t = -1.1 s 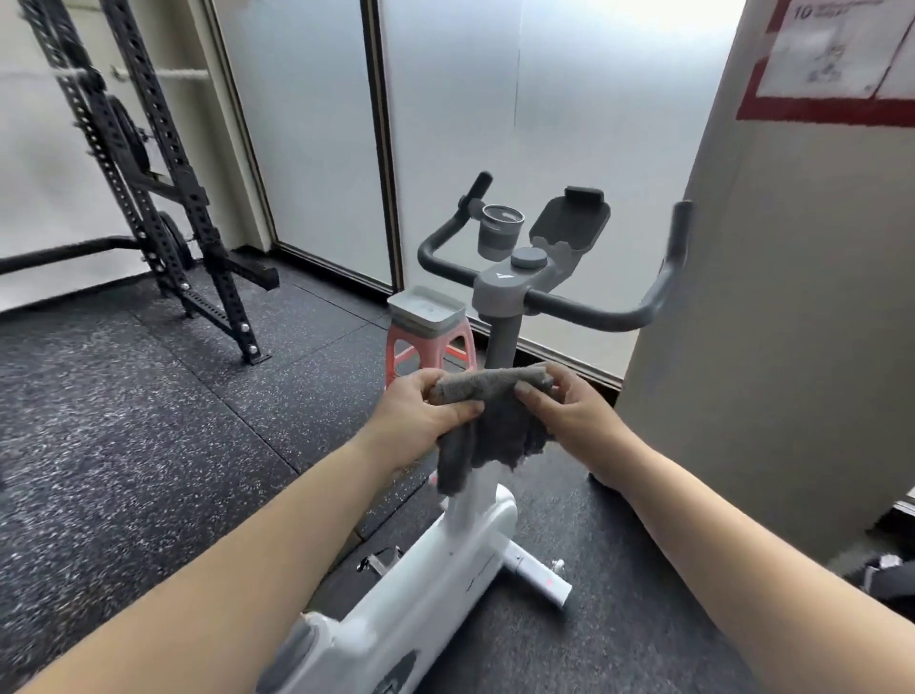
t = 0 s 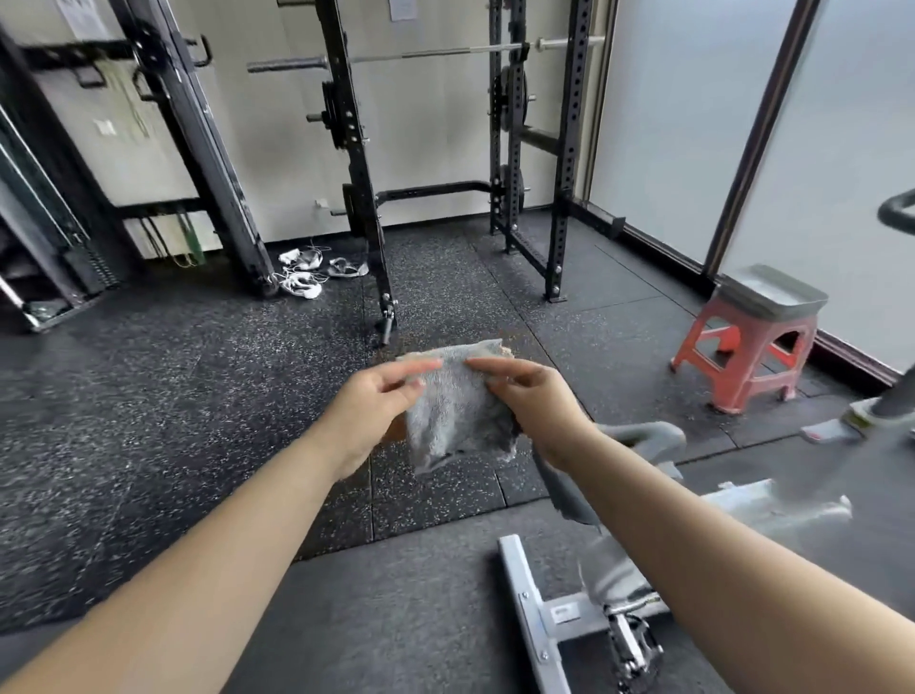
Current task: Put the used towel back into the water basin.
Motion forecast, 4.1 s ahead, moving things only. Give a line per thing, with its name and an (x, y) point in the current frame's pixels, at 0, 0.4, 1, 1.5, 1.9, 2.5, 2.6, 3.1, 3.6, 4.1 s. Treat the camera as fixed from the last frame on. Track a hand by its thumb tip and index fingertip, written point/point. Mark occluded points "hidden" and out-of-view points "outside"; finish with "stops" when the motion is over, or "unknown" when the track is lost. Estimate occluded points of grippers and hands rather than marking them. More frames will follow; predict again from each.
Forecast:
gray towel: (457, 405) (407, 326) (442, 234) (527, 205) (590, 179) (661, 173) (680, 172) (772, 186) (786, 217) (776, 275)
left hand: (427, 390)/(446, 359) (389, 338)/(378, 276) (426, 229)/(421, 204) (514, 194)/(521, 176) (587, 174)/(598, 162) (663, 171)/(672, 159) (681, 171)/(692, 159) (763, 181)/(781, 171) (773, 215)/(794, 207) (761, 271)/(783, 267)
right hand: (485, 381)/(468, 362) (426, 333)/(428, 289) (455, 234)/(464, 200) (541, 205)/(559, 189) (630, 194)/(647, 185) (716, 191)/(733, 184) (726, 190)/(742, 184) (782, 189)/(804, 186) (796, 219)/(805, 218) (778, 280)/(793, 280)

